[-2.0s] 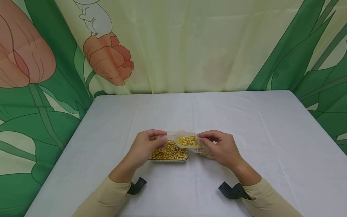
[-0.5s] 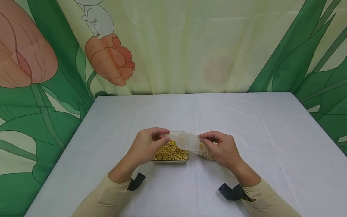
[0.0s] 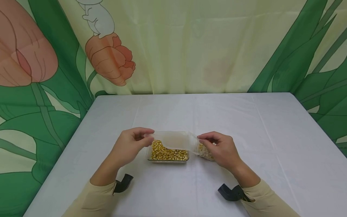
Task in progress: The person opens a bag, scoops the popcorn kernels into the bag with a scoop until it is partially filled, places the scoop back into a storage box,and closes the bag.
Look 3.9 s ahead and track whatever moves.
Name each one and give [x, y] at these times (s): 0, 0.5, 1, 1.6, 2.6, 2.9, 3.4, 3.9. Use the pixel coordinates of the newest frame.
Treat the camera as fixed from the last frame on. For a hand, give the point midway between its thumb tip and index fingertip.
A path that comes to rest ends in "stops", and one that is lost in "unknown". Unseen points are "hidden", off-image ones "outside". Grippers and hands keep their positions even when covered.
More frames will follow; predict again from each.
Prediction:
translucent plastic scoop: [173, 140] [162, 138] [158, 137] stops
left hand: [155, 137] [141, 135] [137, 134] stops

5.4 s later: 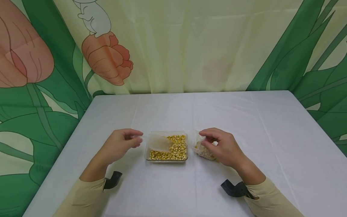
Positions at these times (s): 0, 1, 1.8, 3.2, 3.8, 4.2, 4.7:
translucent plastic scoop: [158, 143] [165, 144] [166, 144] [165, 139] [171, 135] [177, 136] [184, 135]
left hand: [143, 137] [152, 143] [151, 142] [144, 138] [150, 133] [156, 132] [164, 130]

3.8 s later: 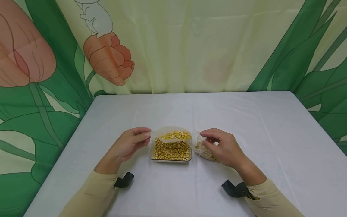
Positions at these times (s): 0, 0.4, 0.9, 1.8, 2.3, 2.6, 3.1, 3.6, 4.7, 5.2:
translucent plastic scoop: [171, 135] [177, 136] [184, 135] [189, 137] [188, 135] [186, 134] [173, 134] [158, 140] [154, 145] [157, 147]
left hand: [151, 133] [157, 132] [165, 130] [175, 132] [172, 129] [168, 128] [153, 128] [140, 129] [150, 131] [145, 137]

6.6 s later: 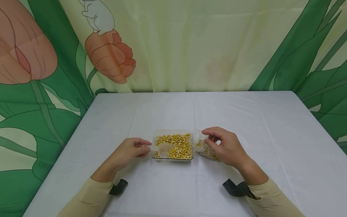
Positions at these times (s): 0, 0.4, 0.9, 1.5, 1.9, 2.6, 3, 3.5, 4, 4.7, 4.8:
translucent plastic scoop: [164, 149] [165, 150] [166, 147] [168, 142] [170, 138] [181, 133] [185, 132] [190, 134] [191, 135] [187, 131] [186, 131]
left hand: [152, 148] [152, 147] [150, 146] [149, 142] [149, 138] [159, 131] [165, 129] [171, 129] [173, 129] [168, 127] [167, 127]

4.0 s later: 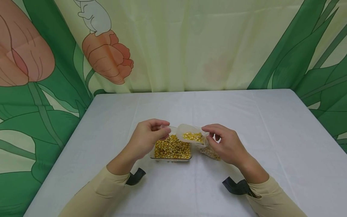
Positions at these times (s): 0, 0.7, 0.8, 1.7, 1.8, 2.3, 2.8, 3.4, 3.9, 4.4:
translucent plastic scoop: [189, 134] [185, 131] [183, 131] [166, 138] [165, 138] [165, 143] [166, 145] [168, 148] stops
left hand: [171, 129] [166, 127] [165, 127] [146, 130] [145, 131] [150, 137] [151, 140] [146, 128] [169, 132] [191, 129]

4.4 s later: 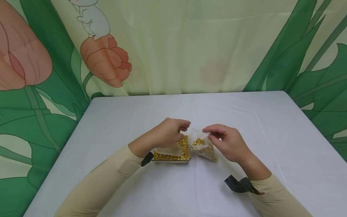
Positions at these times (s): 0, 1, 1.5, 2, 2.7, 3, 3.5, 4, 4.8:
small clear zip bag: [203, 146] [207, 146] [205, 146] [205, 144] [205, 142] [206, 140] [207, 139] [208, 143] [207, 144]
left hand: [189, 131] [200, 138] [201, 134] [199, 131] [195, 128] [200, 129] [200, 133] stops
right hand: [209, 135] [213, 134] [215, 132] [219, 136] [224, 135] [225, 131] [228, 129] [224, 130] [224, 131]

